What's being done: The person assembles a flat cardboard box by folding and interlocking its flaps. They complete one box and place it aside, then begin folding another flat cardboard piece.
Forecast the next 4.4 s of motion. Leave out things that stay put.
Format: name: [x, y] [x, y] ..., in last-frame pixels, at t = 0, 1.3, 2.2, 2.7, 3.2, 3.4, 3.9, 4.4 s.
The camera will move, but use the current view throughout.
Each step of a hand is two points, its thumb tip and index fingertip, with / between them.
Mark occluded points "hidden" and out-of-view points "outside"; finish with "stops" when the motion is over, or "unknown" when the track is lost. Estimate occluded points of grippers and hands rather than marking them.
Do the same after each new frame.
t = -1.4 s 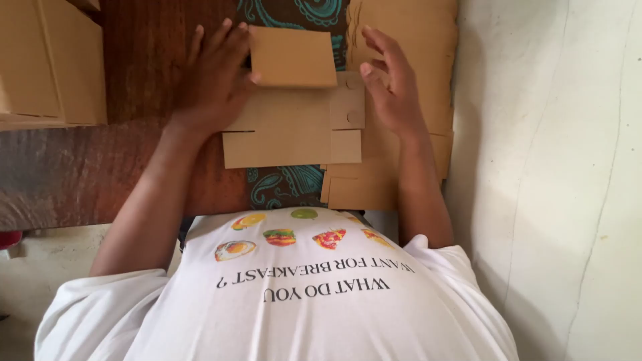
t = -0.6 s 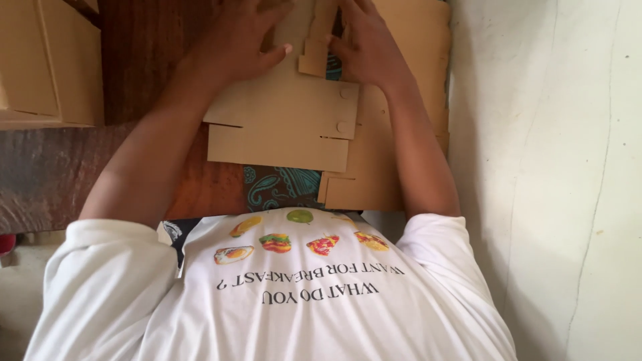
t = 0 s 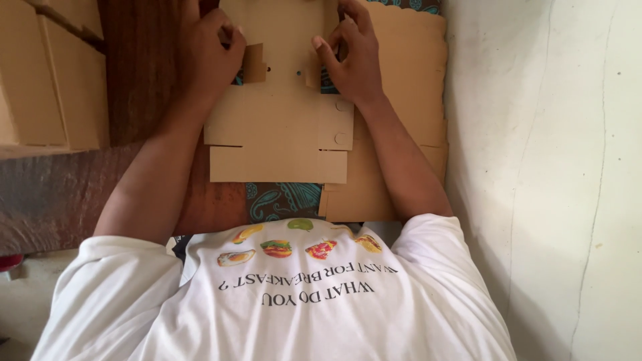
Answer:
brown die-cut cardboard box blank: [282, 85] [280, 72] [277, 70] [275, 69] [273, 67] [273, 69] [274, 77] [272, 63]
left hand: [237, 25]/[227, 42] [255, 30]/outside unknown
right hand: [316, 37]/[333, 50] [307, 23]/outside [365, 61]/[369, 50] [349, 79]/[356, 50] [330, 96]/[305, 87] [335, 98]/[307, 96] [337, 107]/[315, 112] [307, 139]/[305, 106]

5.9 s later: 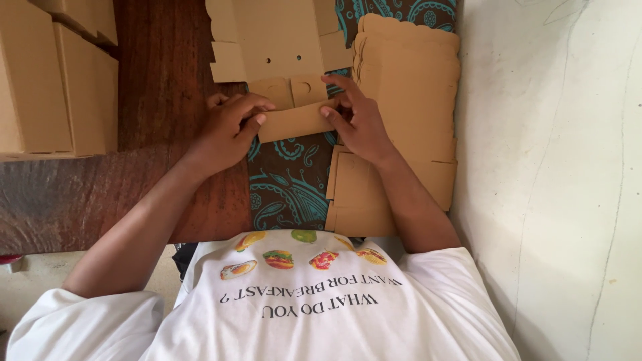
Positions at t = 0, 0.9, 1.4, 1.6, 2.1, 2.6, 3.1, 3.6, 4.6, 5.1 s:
brown die-cut cardboard box blank: [283, 65] [289, 67] [296, 66] [293, 69] [294, 67] [297, 70] [298, 68] [302, 56] [290, 61] [291, 65]
left hand: [263, 116]/[272, 106] [268, 140]/[270, 106] [270, 140]/[271, 137] [263, 146]/[269, 145] [267, 132]/[274, 116] [266, 124]/[275, 109] [271, 137]/[272, 115] [259, 99]/[261, 92] [279, 104]/[278, 64] [280, 117]/[277, 66]
right hand: [325, 106]/[326, 77] [322, 133]/[318, 87] [323, 137]/[318, 132] [323, 139]/[319, 139] [320, 132]/[320, 120] [319, 127]/[317, 107] [313, 136]/[310, 111] [324, 115]/[326, 88] [304, 125]/[298, 85] [292, 151]/[297, 102]

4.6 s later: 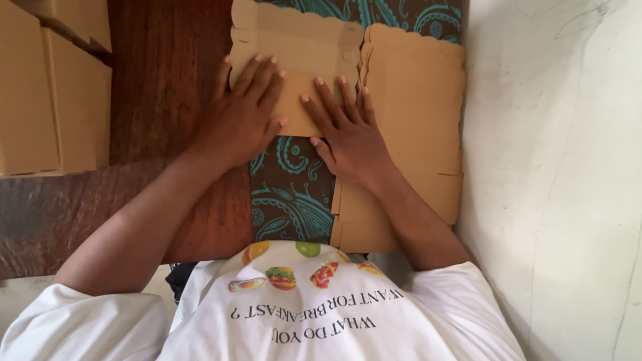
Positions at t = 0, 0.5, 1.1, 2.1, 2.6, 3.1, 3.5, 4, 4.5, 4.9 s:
brown die-cut cardboard box blank: [296, 72] [296, 77] [301, 85] [302, 97] [302, 94] [303, 91] [305, 105] [305, 107] [302, 90] [302, 97]
left hand: [284, 117]/[283, 75] [284, 130]/[281, 77] [243, 82]/[249, 48] [273, 97]/[278, 78] [260, 158]/[227, 149] [246, 180]/[248, 135] [289, 134]/[283, 115] [352, 95]/[362, 60] [351, 86]/[367, 55] [348, 63]/[359, 23]
right hand: [310, 139]/[304, 98] [297, 166]/[302, 115] [358, 114]/[365, 77] [311, 169]/[304, 145] [348, 156]/[348, 126] [348, 142]/[350, 113] [373, 107]/[373, 89] [374, 5]/outside outside [369, 7]/[361, 9]

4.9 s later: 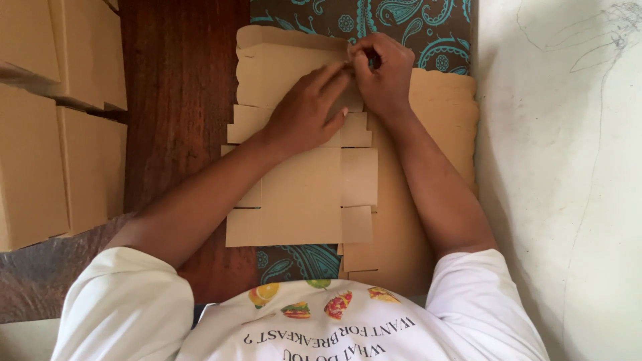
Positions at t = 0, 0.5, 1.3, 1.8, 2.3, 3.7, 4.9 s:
brown die-cut cardboard box blank: [301, 142] [299, 140] [299, 142] [300, 141] [299, 142] [286, 146] [282, 148]
left hand: [346, 107]/[353, 70] [346, 108]/[348, 67] [346, 109]/[345, 61] [346, 110]/[349, 59] [345, 108]/[348, 63] [264, 67]/[263, 59] [242, 43]/[241, 39]
right hand: [364, 53]/[356, 56] [373, 50]/[365, 47] [347, 56]/[352, 47] [349, 56]/[356, 45] [358, 52]/[353, 46] [276, 99]/[265, 54] [281, 76]/[272, 49]

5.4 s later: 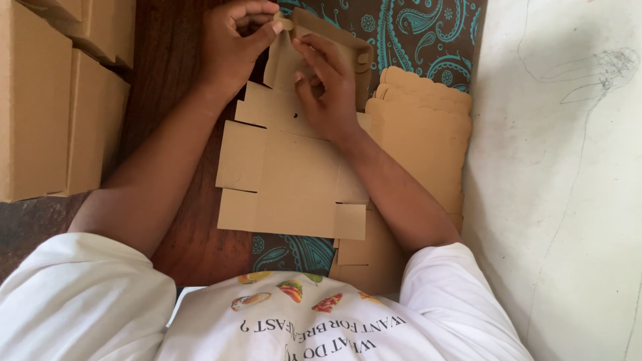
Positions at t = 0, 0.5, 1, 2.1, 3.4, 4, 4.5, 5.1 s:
brown die-cut cardboard box blank: [299, 132] [298, 134] [298, 134] [301, 133] [309, 105] [318, 113] [319, 101] [320, 102]
left hand: [280, 23]/[279, 10] [282, 24]/[280, 13] [278, 23]/[273, 24] [277, 28]/[285, 30] [348, 181]/[353, 121] [348, 171]/[371, 110] [347, 171]/[368, 114] [347, 168]/[379, 111]
right hand: [302, 73]/[294, 42] [296, 78]/[299, 30] [294, 84]/[295, 39] [288, 87]/[288, 39] [376, 83]/[371, 60] [370, 127]/[390, 98] [365, 126]/[387, 98] [364, 126]/[386, 98]

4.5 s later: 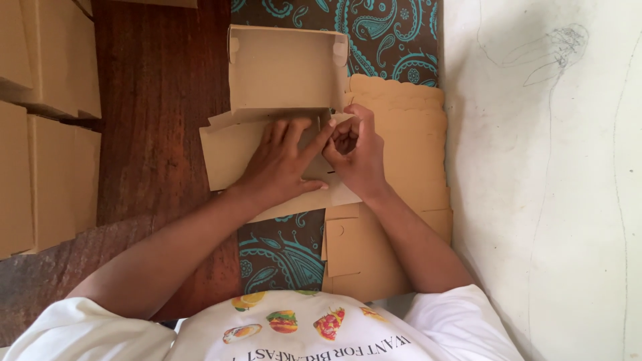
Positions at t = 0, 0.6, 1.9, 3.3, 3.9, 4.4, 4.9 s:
left hand: [322, 184]/[331, 128] [320, 182]/[338, 124] [325, 183]/[344, 136] [321, 180]/[338, 134] [320, 179]/[337, 136] [322, 180]/[336, 137] [321, 171]/[328, 142]
right hand: [330, 139]/[345, 109] [330, 139]/[345, 110] [347, 128]/[349, 108] [349, 132]/[347, 107] [350, 131]/[346, 108] [345, 132]/[345, 111] [345, 130]/[349, 123]

